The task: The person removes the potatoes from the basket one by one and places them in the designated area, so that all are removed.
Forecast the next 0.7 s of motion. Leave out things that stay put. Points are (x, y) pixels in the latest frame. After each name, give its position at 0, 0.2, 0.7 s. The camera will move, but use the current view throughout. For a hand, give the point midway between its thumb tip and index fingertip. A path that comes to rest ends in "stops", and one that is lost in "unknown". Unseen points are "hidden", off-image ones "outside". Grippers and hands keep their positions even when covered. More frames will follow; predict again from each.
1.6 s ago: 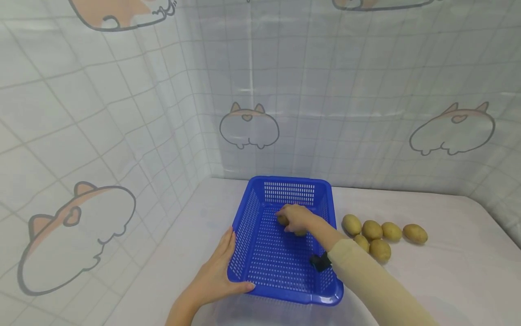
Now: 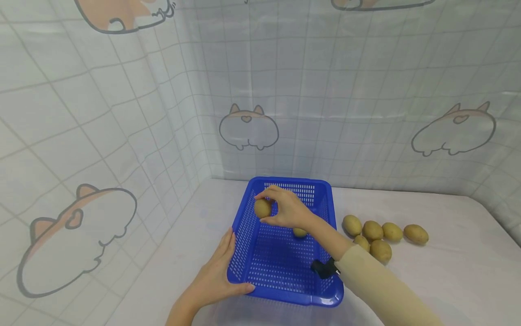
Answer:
brownish potato: (262, 208) (262, 206) (277, 200)
right hand: (251, 213) (251, 209) (265, 204)

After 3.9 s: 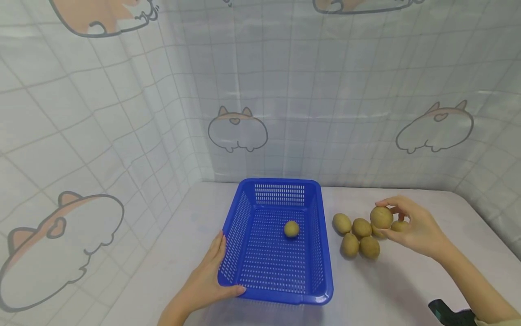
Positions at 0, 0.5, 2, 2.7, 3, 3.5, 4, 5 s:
brownish potato: (381, 217) (388, 227) (389, 246) stops
right hand: (376, 222) (382, 232) (384, 250) (385, 240) (372, 235) (347, 229) (321, 228) (276, 229)

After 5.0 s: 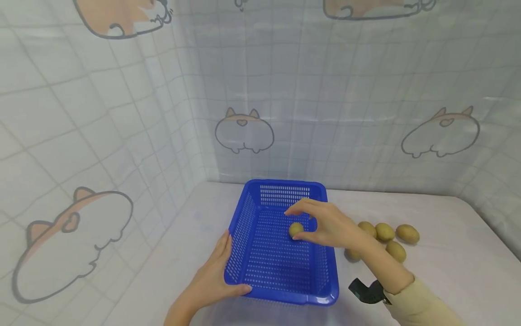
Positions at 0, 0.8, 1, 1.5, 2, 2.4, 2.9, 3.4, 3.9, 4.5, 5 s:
yellowish potato: (296, 230) (296, 230) (296, 230) (296, 230) (295, 231) (293, 232) (271, 213) (274, 200) (291, 198) (316, 199) (337, 205)
right hand: (283, 229) (259, 217) (259, 212) (264, 221) (286, 227) (284, 234) (262, 218) (261, 204) (278, 202) (304, 203) (326, 208)

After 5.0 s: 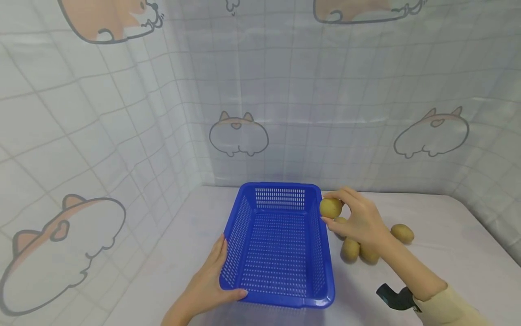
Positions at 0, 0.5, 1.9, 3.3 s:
yellowish potato: (331, 207) (355, 212) (382, 261) (385, 268)
right hand: (320, 211) (344, 215) (373, 265) (367, 240)

